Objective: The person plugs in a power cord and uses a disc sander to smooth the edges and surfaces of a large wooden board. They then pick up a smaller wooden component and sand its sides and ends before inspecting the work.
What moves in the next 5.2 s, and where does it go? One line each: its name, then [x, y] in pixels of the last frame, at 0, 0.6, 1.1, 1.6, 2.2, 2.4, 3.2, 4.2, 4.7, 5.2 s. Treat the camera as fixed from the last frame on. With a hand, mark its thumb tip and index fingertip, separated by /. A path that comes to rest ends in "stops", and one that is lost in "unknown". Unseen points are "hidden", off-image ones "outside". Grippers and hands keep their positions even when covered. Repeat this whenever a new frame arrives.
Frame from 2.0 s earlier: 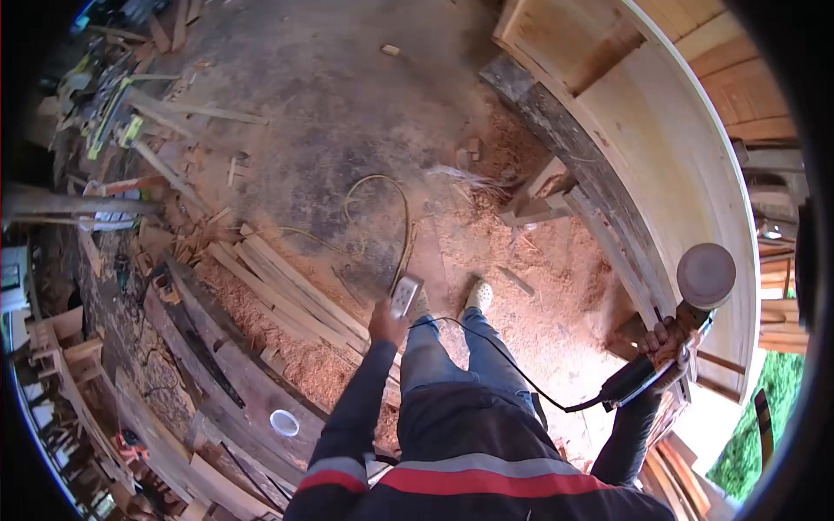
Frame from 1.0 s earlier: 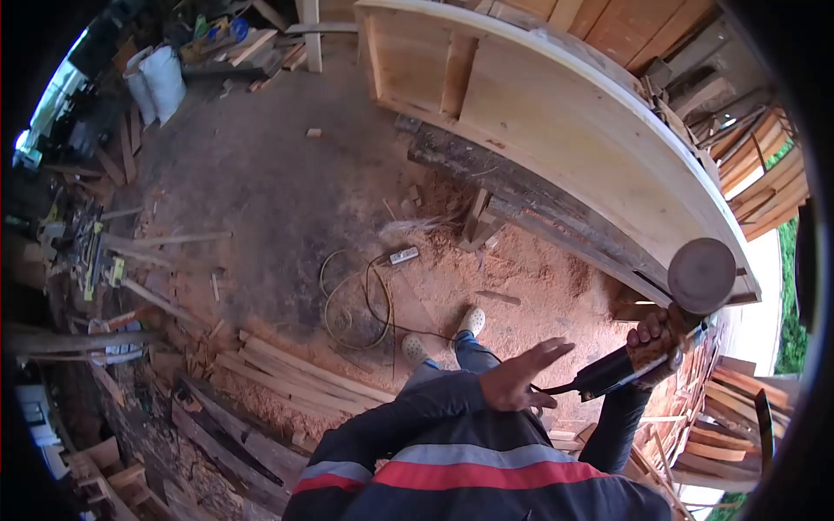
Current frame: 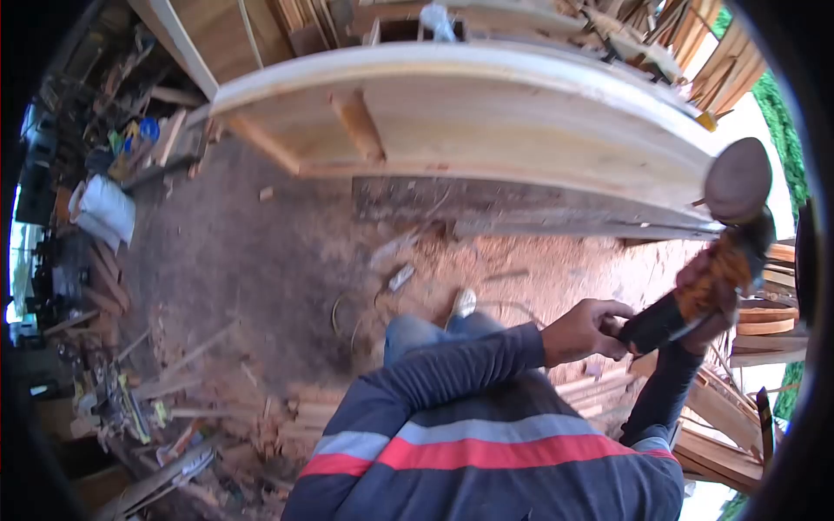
orange and black disc sander: [710, 276] [610, 433] [563, 424] [484, 377] [455, 352] [455, 351] [460, 354] [506, 380] [656, 256] [443, 33]
black power cord with plug: hidden [384, 348] [446, 336] [467, 311] [437, 315] [437, 311] [439, 311] [504, 321] [482, 378] [339, 212]
left hand: [621, 356]/[638, 319] [481, 443]/[494, 438] [479, 445]/[488, 441] [414, 297]/[409, 293] [402, 283]/[394, 280] [398, 274]/[394, 271] [409, 272]/[403, 271] [459, 408]/[483, 374] [470, 353]/[501, 287] [279, 139]/[271, 112]
right hand: [719, 286]/[711, 244] [637, 438]/[654, 385] [583, 424]/[586, 398] [488, 372]/[483, 371] [452, 349]/[450, 349] [452, 347]/[450, 347] [458, 350]/[456, 350] [509, 380]/[503, 368] [643, 268]/[638, 250] [423, 46]/[444, 53]

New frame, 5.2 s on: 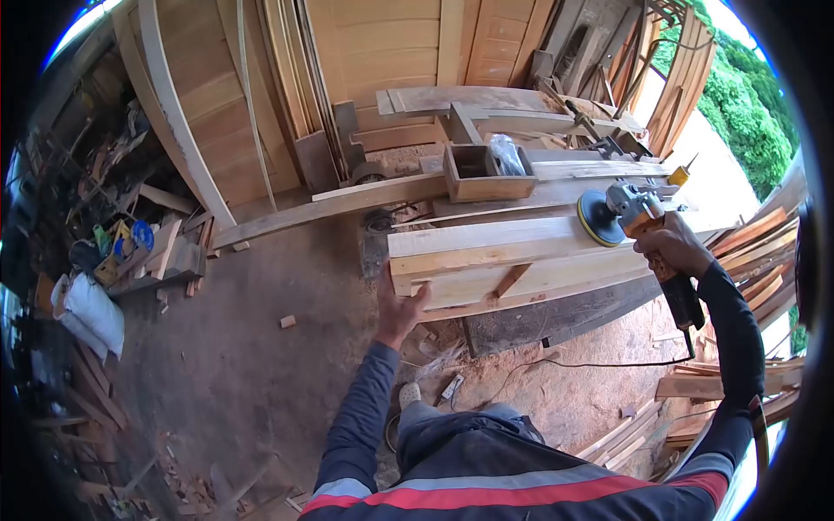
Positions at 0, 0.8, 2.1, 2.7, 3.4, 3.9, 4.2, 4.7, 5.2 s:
orange and black disc sander: [649, 234] [531, 229] [599, 247] [563, 222] [460, 226] [565, 236] [580, 226] [463, 226] [604, 240]
black power cord with plug: [573, 365] [534, 349] [575, 354] [547, 350] [542, 335] [566, 351] [566, 365] [542, 342] [598, 364]
left hand: [427, 293]/[401, 258] [419, 288]/[402, 257] [414, 287]/[399, 267] [418, 291]/[400, 259] [416, 291]/[403, 262] [413, 292]/[399, 264] [416, 292]/[400, 263] [418, 292]/[398, 261] [410, 299]/[397, 276]
right hand: [640, 243]/[643, 245] [529, 267]/[538, 251] [596, 282]/[602, 264] [559, 259]/[565, 244] [470, 267]/[482, 251] [568, 278]/[574, 260] [578, 263]/[587, 252] [472, 270]/[484, 255] [608, 279]/[609, 263]

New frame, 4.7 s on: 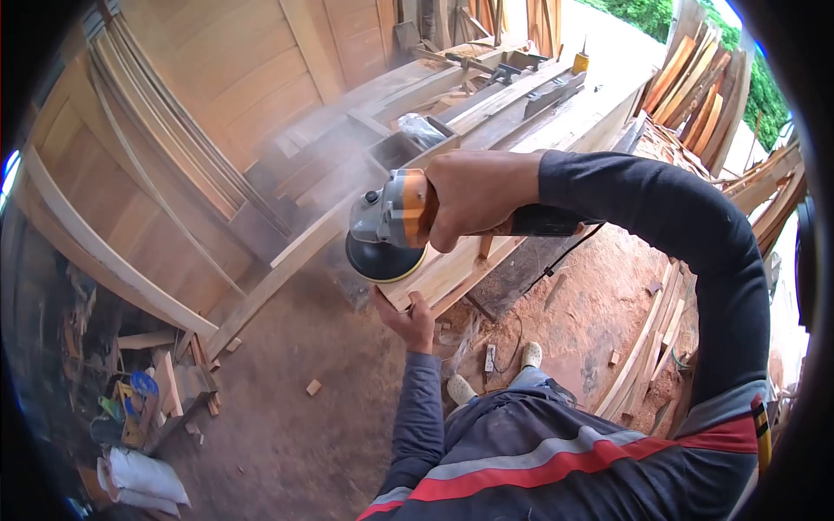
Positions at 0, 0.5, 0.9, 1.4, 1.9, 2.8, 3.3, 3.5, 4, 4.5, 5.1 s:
orange and black disc sander: [420, 211] [550, 152] [585, 126] [625, 96] [628, 82] [568, 108] [517, 139] [572, 121] [629, 95] [645, 79] [636, 80]
black power cord with plug: [550, 271] [608, 261] [627, 229] [647, 211] [647, 206] [607, 195] [599, 199] [611, 195] [652, 187] [659, 172] [672, 163]
left hand: [411, 294]/[378, 278] [408, 305]/[384, 291] [367, 266]/[361, 260] [366, 278]/[355, 266] [360, 281]/[352, 270] [380, 265]/[368, 257] [378, 266]/[363, 256] [376, 266]/[362, 258] [319, 318]/[306, 309] [371, 252]/[350, 261] [349, 281]/[330, 276]
right hand: [451, 245]/[453, 226] [573, 183]/[565, 169] [604, 152]/[597, 141] [634, 113]/[632, 108] [634, 97]/[633, 96] [583, 134]/[577, 125] [547, 164]/[540, 157] [591, 145]/[583, 135] [639, 112]/[633, 105] [652, 92]/[648, 89] [645, 95]/[640, 92]

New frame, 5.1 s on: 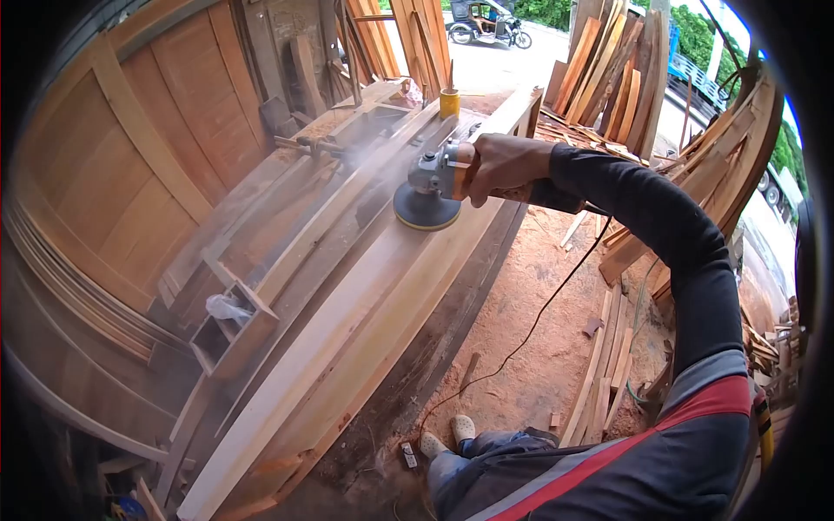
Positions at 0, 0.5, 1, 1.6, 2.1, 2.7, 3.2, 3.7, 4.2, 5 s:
orange and black disc sander: [461, 172] [391, 239] [265, 370] [332, 283] [486, 131] [478, 134] [464, 159] [432, 189] [405, 226] [494, 135]
black power cord with plug: [534, 326] [460, 370] [401, 458] [424, 386] [515, 303] [500, 294] [479, 336] [479, 357] [448, 343] [519, 319]
left hand: [181, 517]/[178, 503] outside/[177, 509] [184, 520]/[181, 506] outside/[180, 505] outside/[173, 510] outside/[178, 519] outside/[181, 515] outside/[179, 510] outside/[182, 518] outside
right hand: [478, 201]/[476, 189] [417, 276]/[411, 253] [301, 402]/[299, 374] [363, 319]/[359, 300] [498, 153]/[499, 145] [495, 158]/[494, 149] [484, 186]/[478, 176] [452, 219]/[452, 206] [432, 258]/[423, 237] [505, 157]/[507, 150]

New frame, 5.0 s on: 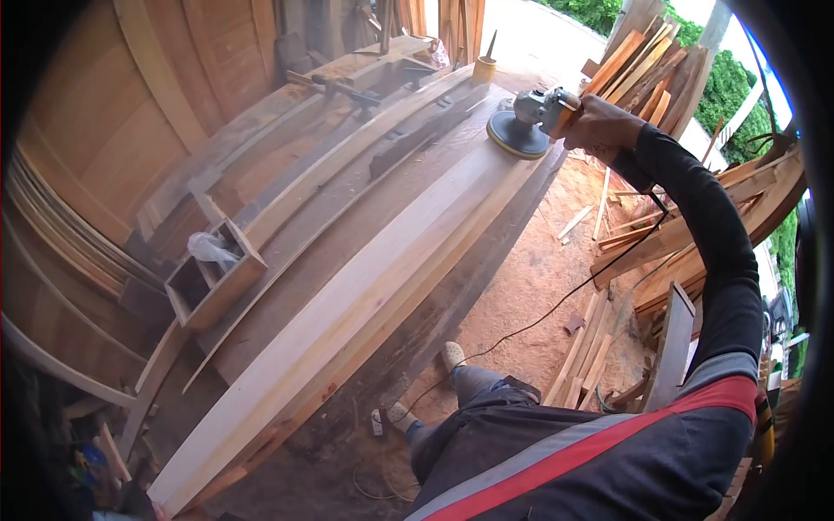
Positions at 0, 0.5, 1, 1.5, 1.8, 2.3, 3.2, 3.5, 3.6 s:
orange and black disc sander: [563, 117] [530, 136] [328, 300] [383, 294] [533, 168] [578, 111] [569, 94] [545, 109] [552, 110]
black power cord with plug: [547, 314] [509, 336] [420, 448] [440, 422] [536, 342] [601, 235] [591, 218] [579, 213] [575, 206]
left hand: [159, 510]/[152, 497] [157, 508]/[149, 486] [158, 497]/[152, 478] [160, 498]/[153, 479] [150, 503]/[141, 483] [358, 264]/[308, 234] [373, 244]/[360, 255] stops
right hand: [570, 143]/[572, 136] [544, 169]/[551, 163] [365, 356]/[363, 319] [414, 349]/[407, 307] [553, 210]/[547, 188] [592, 134]/[580, 124] [581, 116]/[578, 112] [566, 135]/[557, 125] [572, 134]/[564, 122]

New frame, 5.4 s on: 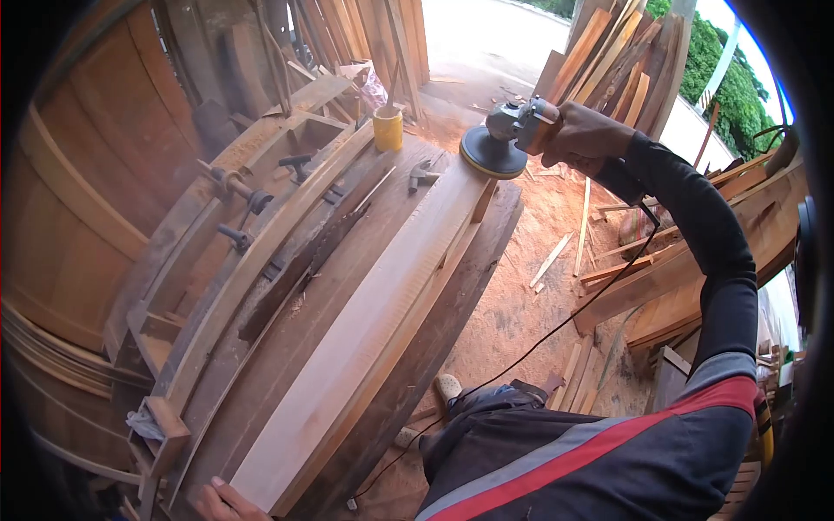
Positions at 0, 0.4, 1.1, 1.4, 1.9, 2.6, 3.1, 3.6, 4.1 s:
orange and black disc sander: hidden [476, 194] [440, 246] [486, 161] [523, 105] [402, 266] [277, 462] [265, 475] [492, 206]
black power cord with plug: hidden [488, 392] [455, 431] [492, 397] [526, 353] [440, 451] outside outside [498, 432]
left hand: [215, 477]/[228, 496] [215, 484]/[224, 493] [220, 489]/[228, 499] [221, 488]/[228, 498] [224, 487]/[230, 499] [221, 493]/[224, 492] outside outside outside

